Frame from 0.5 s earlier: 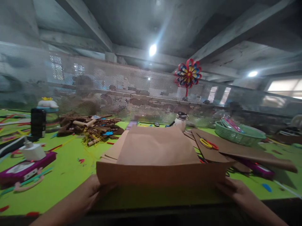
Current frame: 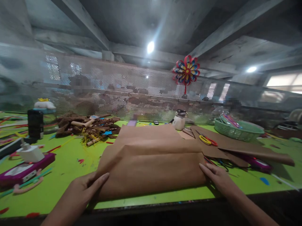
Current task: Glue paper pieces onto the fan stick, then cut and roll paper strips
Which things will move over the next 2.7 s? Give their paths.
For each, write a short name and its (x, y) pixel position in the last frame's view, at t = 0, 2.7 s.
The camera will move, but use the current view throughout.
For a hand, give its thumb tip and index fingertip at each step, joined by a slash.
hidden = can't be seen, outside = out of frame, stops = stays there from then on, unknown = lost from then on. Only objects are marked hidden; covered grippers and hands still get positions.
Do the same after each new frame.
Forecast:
left hand: (111, 175)/(110, 179) (100, 192)/(98, 192)
right hand: (200, 167)/(200, 175) (222, 194)/(213, 191)

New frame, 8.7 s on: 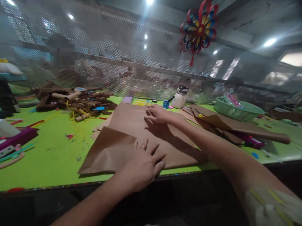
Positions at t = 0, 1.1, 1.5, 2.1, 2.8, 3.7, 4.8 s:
large brown kraft paper sheet: (144, 138) (147, 132) (148, 132) (148, 134) (153, 140) (149, 139) (150, 130)
left hand: (166, 163)/(167, 154) (159, 161)/(160, 147) (161, 162)/(163, 148) (162, 163)/(163, 149) (123, 168)/(131, 150) (139, 188)/(142, 164) (135, 150)/(144, 142)
right hand: (147, 119)/(145, 112) (169, 187)/(164, 163) (188, 184)/(185, 163) (192, 179)/(187, 157) (160, 197)/(157, 165) (159, 200)/(155, 165) (194, 157)/(189, 148)

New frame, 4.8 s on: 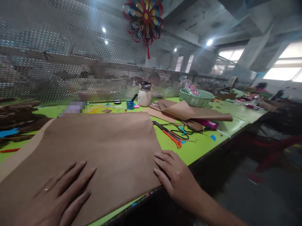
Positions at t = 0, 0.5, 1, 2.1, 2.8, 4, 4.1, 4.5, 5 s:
large brown kraft paper sheet: (97, 154) (96, 155) (95, 164) (95, 167) (84, 165) (79, 171) (79, 169) (80, 166) (87, 160)
orange utility knife: (171, 137) (171, 137) (171, 137) (172, 139) (182, 147) stops
right hand: (158, 172)/(152, 162) (158, 172)/(153, 163) (178, 147)/(177, 149) (176, 142)/(173, 137) (160, 148)/(158, 143) (159, 156)/(157, 140) stops

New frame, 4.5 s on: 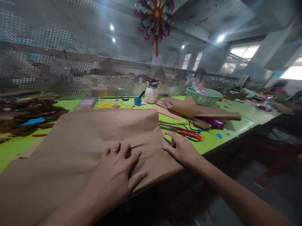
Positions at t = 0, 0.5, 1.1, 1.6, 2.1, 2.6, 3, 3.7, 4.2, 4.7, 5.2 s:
large brown kraft paper sheet: (97, 149) (103, 145) (100, 149) (96, 152) (99, 158) (104, 145) (96, 146) (96, 146) (97, 145) (98, 146) (95, 145)
left hand: (146, 171)/(143, 156) (143, 172)/(142, 155) (145, 172)/(142, 154) (145, 173)/(142, 154) (145, 181)/(141, 157) (139, 166)/(137, 147) (138, 160)/(137, 145) (129, 155)/(136, 143) (131, 151)/(137, 142) stops
right hand: (166, 147)/(164, 133) (166, 148)/(163, 133) (165, 162)/(162, 154) (157, 174)/(152, 161) (153, 113)/(156, 113) (139, 105)/(141, 105) (142, 118)/(140, 114) (132, 195)/(126, 165) (139, 206)/(139, 165) (170, 172)/(168, 156) (150, 151)/(151, 139)

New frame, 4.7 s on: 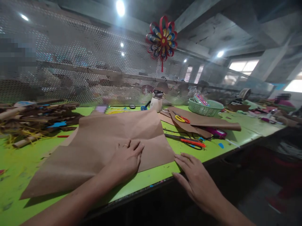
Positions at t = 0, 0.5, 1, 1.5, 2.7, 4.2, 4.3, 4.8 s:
right hand: (175, 174)/(173, 160) (157, 155)/(157, 144) (161, 153)/(162, 143) (152, 157)/(152, 145) (181, 186)/(174, 166) (148, 180)/(141, 161) (151, 187)/(144, 165) (175, 187)/(169, 162)

